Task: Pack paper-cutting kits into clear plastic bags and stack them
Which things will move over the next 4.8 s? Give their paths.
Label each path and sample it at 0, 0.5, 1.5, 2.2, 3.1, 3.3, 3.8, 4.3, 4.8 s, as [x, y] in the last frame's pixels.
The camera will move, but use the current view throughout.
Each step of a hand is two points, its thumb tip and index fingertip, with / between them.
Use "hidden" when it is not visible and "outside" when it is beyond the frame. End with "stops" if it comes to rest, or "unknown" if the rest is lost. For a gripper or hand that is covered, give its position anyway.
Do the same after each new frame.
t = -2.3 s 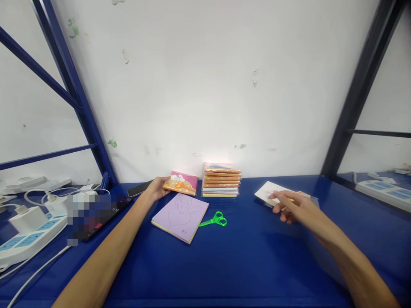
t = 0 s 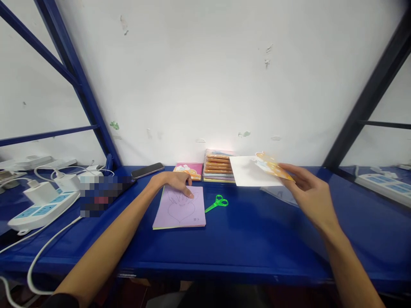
purple paper stack: [180, 207] [181, 203] [196, 198] [209, 212] [239, 196] [240, 194] [240, 194] [212, 170] [219, 175]
orange rabbit cover card: [263, 170] [257, 175] [213, 197] [224, 212] [258, 208] [257, 207] [261, 205] [233, 178] [240, 185]
clear plastic bag: [281, 194] [281, 194] [281, 194] [281, 194] [281, 194] [281, 194] [281, 194] [289, 187] [282, 190]
left hand: [192, 197]/[189, 189] [184, 187]/[191, 180] [196, 180]/[208, 171] [213, 181]/[222, 173] [242, 198]/[239, 184] [241, 197]/[236, 181] [249, 212]/[239, 186] [225, 179]/[218, 170] [230, 186]/[222, 173]
right hand: [279, 176]/[280, 166] [274, 181]/[273, 169] [244, 195]/[235, 192] [230, 205]/[224, 195] [254, 197]/[245, 190] [265, 183]/[252, 182] [269, 169]/[262, 179] [269, 183]/[268, 182] [295, 198]/[296, 185]

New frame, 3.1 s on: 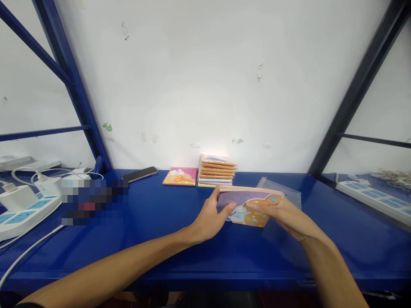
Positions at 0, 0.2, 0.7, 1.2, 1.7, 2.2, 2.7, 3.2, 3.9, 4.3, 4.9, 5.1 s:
purple paper stack: [234, 201] [234, 199] [235, 199] [208, 175] [214, 180] [215, 179] [210, 179] [208, 176] [213, 180] [212, 182] [212, 183] [213, 186]
orange rabbit cover card: [254, 211] [252, 211] [254, 210] [228, 183] [234, 190] [239, 189] [232, 187] [232, 182] [235, 189] [235, 193] [236, 196] [238, 197]
clear plastic bag: [283, 192] [283, 192] [283, 192] [280, 192] [274, 195] [270, 202] [271, 183] [268, 184] [278, 185] [275, 187] [276, 188] [278, 189]
left hand: [236, 203]/[234, 189] [235, 202]/[230, 186] [243, 217]/[233, 191] [221, 184]/[213, 175] [225, 191]/[217, 178] [228, 190]/[218, 177] [222, 187]/[215, 177] [222, 185]/[215, 174] [225, 190]/[220, 179] [225, 192]/[222, 182] [225, 195]/[225, 183] [225, 197]/[225, 185]
right hand: [248, 201]/[239, 195] [259, 188]/[246, 187] [262, 175]/[255, 184] [262, 188]/[260, 187] [285, 202]/[286, 191] [279, 181]/[276, 180] [301, 171]/[299, 165] [279, 179]/[273, 175] [295, 171]/[282, 162] [293, 172]/[282, 162] [296, 172]/[287, 160] [300, 172]/[289, 161]

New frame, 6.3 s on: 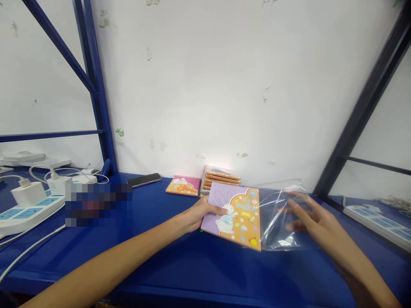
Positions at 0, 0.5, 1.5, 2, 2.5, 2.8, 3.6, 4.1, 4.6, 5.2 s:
purple paper stack: [219, 201] [217, 195] [222, 190] [236, 215] [267, 179] [260, 222] [262, 213] [269, 214] stops
orange rabbit cover card: [243, 219] [239, 210] [242, 205] [241, 200] [255, 201] [249, 237] [251, 229] [255, 228] stops
clear plastic bag: [283, 218] [281, 216] [273, 211] [266, 223] [258, 238] [254, 229] [256, 221] [261, 220] stops
green scissors: [212, 228] [212, 228] [212, 228] [212, 228] [212, 228] [212, 228] [219, 210] [301, 173] [302, 177] [291, 178]
left hand: [229, 214]/[230, 201] [229, 208]/[226, 196] [227, 203]/[222, 187] [225, 205]/[221, 187] [233, 206]/[235, 208] [233, 204]/[232, 206] [219, 214]/[217, 210] [272, 182]/[269, 167] [278, 181]/[270, 174] [268, 181]/[268, 176]
right hand: [288, 199]/[284, 191] [290, 201]/[289, 195] [277, 204]/[308, 180] [263, 216]/[244, 204] [269, 202]/[257, 193] [263, 209]/[251, 196] [273, 193]/[260, 194] stops

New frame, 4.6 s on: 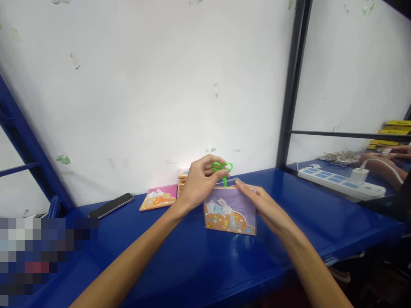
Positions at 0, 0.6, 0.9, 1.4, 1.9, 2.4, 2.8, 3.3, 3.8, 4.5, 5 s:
purple paper stack: [236, 203] [236, 204] [236, 203] [237, 204] [237, 203] [238, 204] [237, 202] [233, 205] [221, 225] stops
orange rabbit cover card: [227, 219] [226, 219] [226, 219] [227, 220] [227, 219] [228, 218] [228, 218] [225, 226] [213, 249] stops
clear plastic bag: [231, 210] [229, 211] [230, 209] [230, 210] [230, 210] [230, 209] [231, 209] [228, 214] [216, 238] stops
green scissors: [223, 171] [221, 173] [227, 182] [226, 186] [226, 186] [227, 190] [228, 220] [227, 226] [213, 244] stops
left hand: [233, 171]/[227, 166] [227, 173]/[226, 168] [229, 185]/[237, 182] [230, 184]/[234, 185] [231, 184]/[234, 185] [230, 189]/[235, 193] [228, 183]/[231, 187] [220, 199]/[220, 198] [204, 215]/[207, 210] [211, 220]/[218, 219] [207, 223]/[214, 218]
right hand: [236, 181]/[224, 186] [235, 181]/[224, 186] [236, 182]/[225, 184] [236, 182]/[225, 184] [236, 181]/[226, 183] [236, 181]/[226, 185] [236, 181]/[225, 185] [236, 190]/[234, 188] [230, 211]/[226, 213] [224, 209]/[225, 220] [225, 210]/[227, 222]

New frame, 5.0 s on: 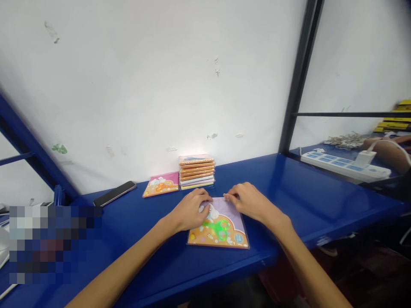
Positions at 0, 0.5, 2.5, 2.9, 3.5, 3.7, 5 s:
purple paper stack: [224, 211] [223, 210] [166, 176] [167, 177] [168, 178] [167, 178] [163, 178]
orange rabbit cover card: [215, 234] [215, 232] [156, 186] [159, 186] [165, 186] [147, 189] [147, 189]
clear plastic bag: [218, 222] [217, 223] [160, 182] [162, 182] [165, 183] [149, 185] [149, 185]
green scissors: [216, 228] [216, 229] [160, 183] [161, 184] [164, 185] [163, 185] [159, 185]
pink paper stack: hidden hidden [192, 159] [192, 159] [192, 159] [192, 159] [207, 185]
clear plastic bag: hidden hidden [196, 159] [196, 159] [196, 159] [196, 159] [212, 195]
blue scissors: hidden hidden hidden hidden hidden [197, 159] [218, 197]
left hand: [209, 208]/[216, 203] [204, 198]/[205, 197] [151, 178]/[144, 169] unknown
right hand: [226, 195]/[228, 207] [236, 194]/[241, 206] [238, 175]/[233, 182] [235, 176]/[232, 185] [235, 177]/[233, 185] [236, 178]/[233, 185] [224, 181]/[221, 180]

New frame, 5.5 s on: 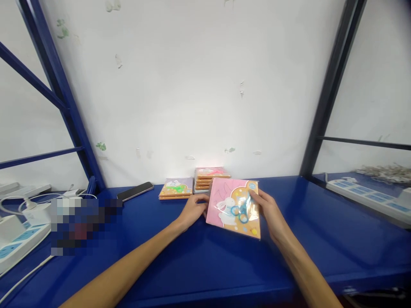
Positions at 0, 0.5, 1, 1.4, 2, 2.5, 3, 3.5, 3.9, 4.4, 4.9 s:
pink paper stack: [222, 198] [223, 202] [213, 205] [212, 202] [218, 205] [218, 205] [223, 209] [216, 212] [216, 215] stops
orange rabbit cover card: [243, 212] [244, 212] [230, 212] [233, 207] [240, 209] [239, 209] [256, 198] [275, 214] [272, 202] [259, 210] [260, 211]
clear plastic bag: [234, 207] [239, 207] [270, 208] [266, 218] stops
blue scissors: [240, 211] [241, 210] [231, 210] [237, 205] [243, 205] [242, 204] [260, 194] [285, 212] [282, 200] [244, 213] [244, 213]
left hand: [212, 206]/[214, 205] [217, 207]/[220, 207] [209, 208]/[215, 199] [210, 208]/[216, 198] [214, 198]/[222, 200] [219, 209]/[222, 205] [216, 212]/[219, 206] [207, 212]/[209, 204] [208, 212]/[210, 205] [202, 195]/[193, 209] [208, 185]/[212, 177]
right hand: [248, 189]/[242, 190] [251, 189]/[245, 191] [281, 192]/[279, 191] [255, 190]/[250, 203] [238, 199]/[238, 198] [240, 198]/[241, 196] [258, 190]/[261, 186] [283, 202]/[285, 205] [281, 195]/[282, 195] [265, 199]/[268, 201] [271, 197]/[271, 198]

